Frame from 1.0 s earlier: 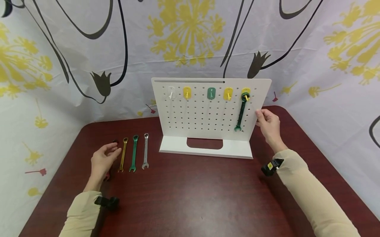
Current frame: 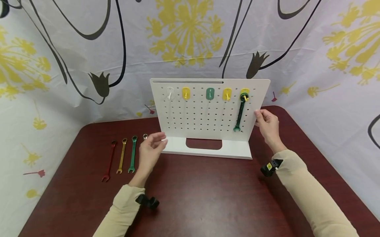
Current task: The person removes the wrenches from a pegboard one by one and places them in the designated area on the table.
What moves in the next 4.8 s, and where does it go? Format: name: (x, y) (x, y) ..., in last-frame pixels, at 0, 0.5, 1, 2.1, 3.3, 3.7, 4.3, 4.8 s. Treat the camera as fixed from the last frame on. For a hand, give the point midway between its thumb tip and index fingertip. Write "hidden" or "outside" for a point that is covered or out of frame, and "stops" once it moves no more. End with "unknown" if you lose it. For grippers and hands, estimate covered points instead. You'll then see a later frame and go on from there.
left hand: (169, 138) (196, 136) (210, 134) (230, 126) (241, 120) stops

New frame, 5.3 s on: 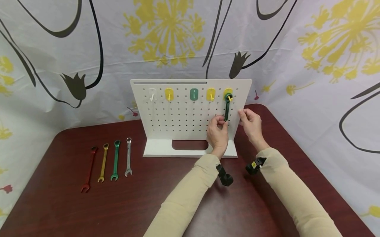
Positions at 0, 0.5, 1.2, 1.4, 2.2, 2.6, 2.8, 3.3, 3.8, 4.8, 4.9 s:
large green combination wrench: (227, 114) (226, 115) (228, 116) (228, 117) (228, 120) (229, 122) (229, 124) (229, 126) (229, 125) (217, 131) (215, 133)
left hand: (229, 119) (229, 121) (231, 123) (231, 124) (231, 128) (231, 130) (231, 131) (232, 132) (231, 130) (220, 139) (217, 140)

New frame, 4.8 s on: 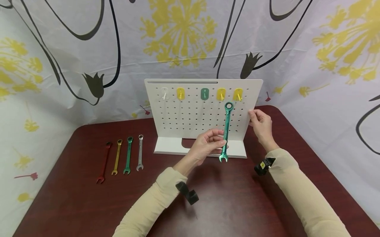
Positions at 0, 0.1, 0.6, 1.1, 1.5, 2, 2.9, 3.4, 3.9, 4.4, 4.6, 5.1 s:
large green combination wrench: (226, 131) (224, 132) (209, 139) (193, 143) (180, 145) (158, 147) (132, 150) (120, 151) (106, 153) (97, 157) (94, 158) (91, 161)
left hand: (228, 138) (226, 139) (212, 146) (196, 149) (183, 150) (161, 151) (134, 153) (124, 153) (109, 156) (100, 159) (97, 160) (95, 163)

